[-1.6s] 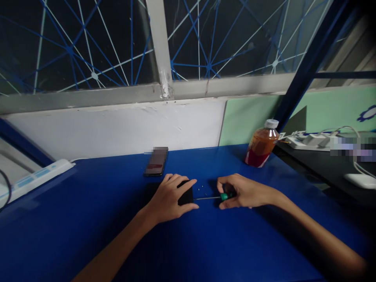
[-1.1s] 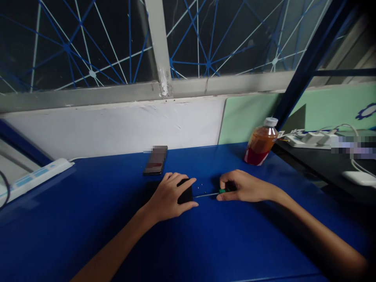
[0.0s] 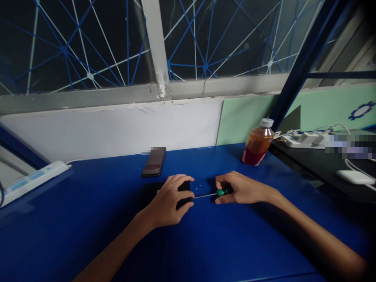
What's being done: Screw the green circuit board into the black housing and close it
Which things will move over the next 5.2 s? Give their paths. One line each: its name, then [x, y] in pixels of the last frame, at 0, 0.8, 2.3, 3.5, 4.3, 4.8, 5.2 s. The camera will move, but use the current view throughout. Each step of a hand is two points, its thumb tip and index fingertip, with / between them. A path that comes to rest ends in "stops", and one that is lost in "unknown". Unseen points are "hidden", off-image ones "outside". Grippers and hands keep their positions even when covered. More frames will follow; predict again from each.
green and black screwdriver: [219, 193] [219, 191] [229, 177] [217, 173] [216, 171] [217, 171] [215, 169]
black housing shell: [168, 193] [168, 193] [168, 193] [184, 186] [187, 186] [180, 181] [180, 181]
green circuit board on black base plate: [168, 191] [168, 191] [168, 191] [184, 184] stops
left hand: [191, 203]/[195, 202] [193, 202]/[196, 202] [194, 200]/[198, 186] [203, 196]/[198, 174] [193, 197]/[194, 176] [184, 196]/[188, 180] [183, 194]/[187, 178]
right hand: [218, 203]/[224, 195] [220, 200]/[223, 191] [228, 181]/[232, 177] [219, 177]/[219, 172] [219, 176]/[219, 172] [218, 175]/[220, 170] [216, 173]/[219, 170]

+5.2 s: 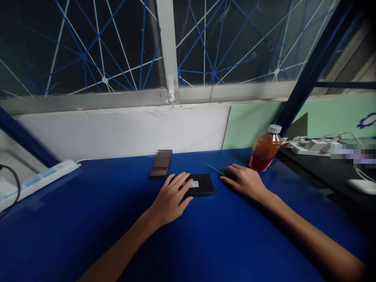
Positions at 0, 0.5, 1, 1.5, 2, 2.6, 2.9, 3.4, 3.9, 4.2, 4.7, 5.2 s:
green and black screwdriver: [222, 173] [225, 175] [231, 177] stops
green circuit board on black base plate: [192, 184] [191, 185] [192, 187] [192, 188] [193, 188] [193, 189] [193, 189] [194, 194] [195, 199] [195, 199] [196, 204] [196, 208]
left hand: [190, 196]/[195, 181] [192, 197]/[194, 181] [194, 202]/[193, 185] [192, 201]/[190, 180] [191, 198]/[186, 180] [194, 201]/[186, 182] [195, 204]/[185, 182] [194, 210]/[186, 187] [197, 215]/[186, 190] [194, 214]/[187, 190] [194, 224]/[186, 194] [194, 235]/[185, 199]
right hand: [223, 177]/[225, 174] [207, 186]/[206, 170] [203, 201]/[202, 181] [204, 201]/[203, 179] [204, 200]/[207, 179] [204, 202]/[206, 180] [204, 202]/[206, 179] [207, 211]/[207, 182] [211, 216]/[209, 187] [211, 215]/[208, 187] [214, 224]/[209, 189] [215, 228]/[210, 193]

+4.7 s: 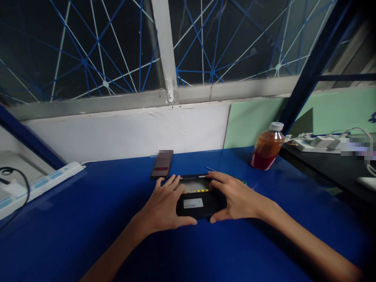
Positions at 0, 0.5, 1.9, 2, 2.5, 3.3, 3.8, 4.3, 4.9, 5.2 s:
green and black screwdriver: [229, 177] [229, 177] [229, 177] [229, 177] [229, 177] [229, 177] [225, 176] [227, 173] [217, 185] [217, 190]
green circuit board on black base plate: [196, 204] [197, 208] [194, 193] [194, 191] [198, 214] [197, 210] stops
left hand: [195, 224]/[187, 194] [195, 235]/[186, 199] [183, 199]/[185, 193] [182, 194]/[185, 186] [185, 200]/[186, 204] [184, 194]/[186, 198] [184, 192]/[186, 198] [195, 181]/[197, 177] [212, 188]/[216, 188] [212, 190]/[217, 190]
right hand: [214, 224]/[210, 189] [215, 228]/[211, 193] [213, 198]/[209, 187] [213, 192]/[209, 183] [212, 198]/[210, 196] [209, 192]/[211, 187] [233, 180]/[235, 178] [222, 158]/[228, 160] [209, 169]/[212, 167] [209, 172]/[212, 172]

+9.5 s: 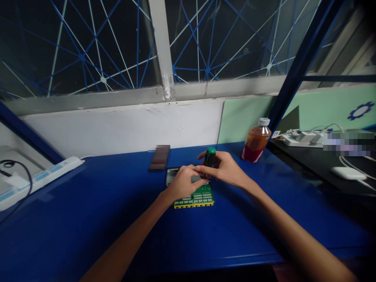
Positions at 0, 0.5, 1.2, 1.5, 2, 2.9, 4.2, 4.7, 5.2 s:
green and black screwdriver: [209, 164] [207, 164] [206, 164] [209, 164] [207, 163] [207, 160] [222, 150] [197, 170] [196, 172]
left hand: [207, 180]/[209, 180] [206, 180]/[209, 182] [207, 182]/[208, 180] [206, 182]/[210, 183] [206, 183]/[210, 182] [206, 181]/[210, 180] [202, 175]/[204, 174] [194, 195]/[197, 193] [195, 191]/[197, 191]
right hand: [198, 168]/[200, 163] [198, 168]/[200, 163] [197, 168]/[198, 163] [198, 168]/[199, 161] [198, 167]/[198, 156] [199, 162]/[201, 153] [216, 147]/[220, 147] [190, 176]/[201, 174] [189, 180]/[198, 177]

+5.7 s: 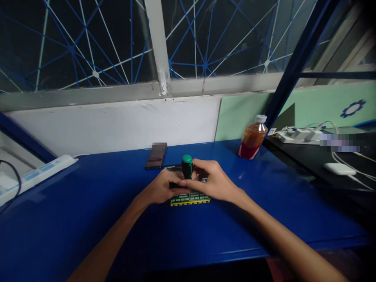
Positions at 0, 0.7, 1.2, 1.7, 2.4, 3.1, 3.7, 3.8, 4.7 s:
green and black screwdriver: [187, 172] [188, 174] [188, 174] [194, 176] [192, 175] [192, 175] [192, 175] [192, 174] [187, 175]
right hand: [184, 184]/[193, 181] [185, 186]/[190, 184] [182, 186]/[190, 184] [183, 184]/[185, 180] [183, 185]/[185, 180] [183, 185]/[185, 181] [182, 185]/[184, 181] [182, 184]/[185, 181] [182, 186]/[191, 186]

